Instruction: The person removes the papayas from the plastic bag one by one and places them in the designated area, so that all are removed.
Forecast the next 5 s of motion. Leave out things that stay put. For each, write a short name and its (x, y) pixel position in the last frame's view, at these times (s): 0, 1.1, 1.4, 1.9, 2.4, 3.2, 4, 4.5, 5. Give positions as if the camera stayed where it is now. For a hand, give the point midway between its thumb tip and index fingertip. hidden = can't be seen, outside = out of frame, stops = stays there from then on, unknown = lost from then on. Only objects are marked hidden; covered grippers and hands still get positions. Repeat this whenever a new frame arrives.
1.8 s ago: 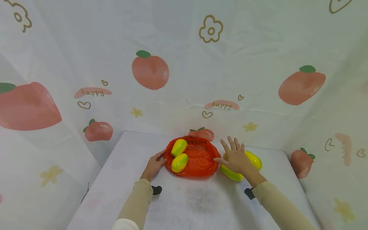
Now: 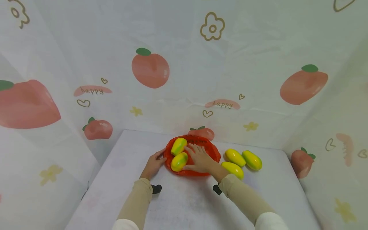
yellow-green papaya: (179, 162) (178, 162) (178, 162) (178, 162) (179, 161) (184, 159) (198, 160) (207, 160) (218, 160)
right hand: (182, 158) (173, 163) (173, 163) (174, 164) (175, 164) (179, 161) (193, 162) (203, 161) (215, 161)

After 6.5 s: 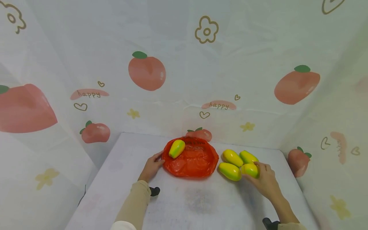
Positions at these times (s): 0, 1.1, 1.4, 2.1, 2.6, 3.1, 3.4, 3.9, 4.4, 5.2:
right hand: (249, 171) (253, 176) (252, 176) (250, 172) (250, 172) (253, 164) (251, 159) (241, 153) (231, 148) (215, 148)

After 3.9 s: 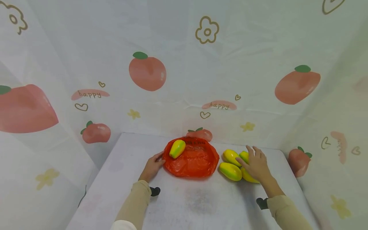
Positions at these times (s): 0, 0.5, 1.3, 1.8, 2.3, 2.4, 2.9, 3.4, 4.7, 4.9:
right hand: (242, 153) (232, 148) (216, 148) (206, 149) (196, 149) (194, 149) (186, 150) (181, 150) (173, 152) (174, 152)

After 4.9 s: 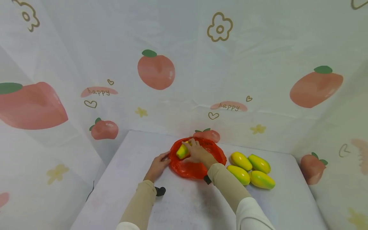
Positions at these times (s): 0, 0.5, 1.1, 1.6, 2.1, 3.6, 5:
yellow-green papaya: (184, 150) (184, 152) (184, 152) (185, 150) (191, 146) (218, 139) (247, 146)
right hand: (180, 153) (183, 153) (182, 153) (185, 151) (190, 148) (217, 141) (246, 147)

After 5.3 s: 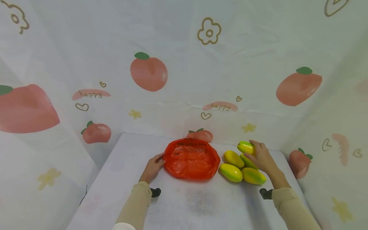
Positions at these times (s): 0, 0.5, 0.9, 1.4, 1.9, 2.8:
yellow-green papaya: (247, 148) (257, 154) (261, 160) (265, 164) (269, 170) (269, 174)
right hand: (247, 148) (258, 156) (263, 161) (267, 165) (271, 170) (271, 173)

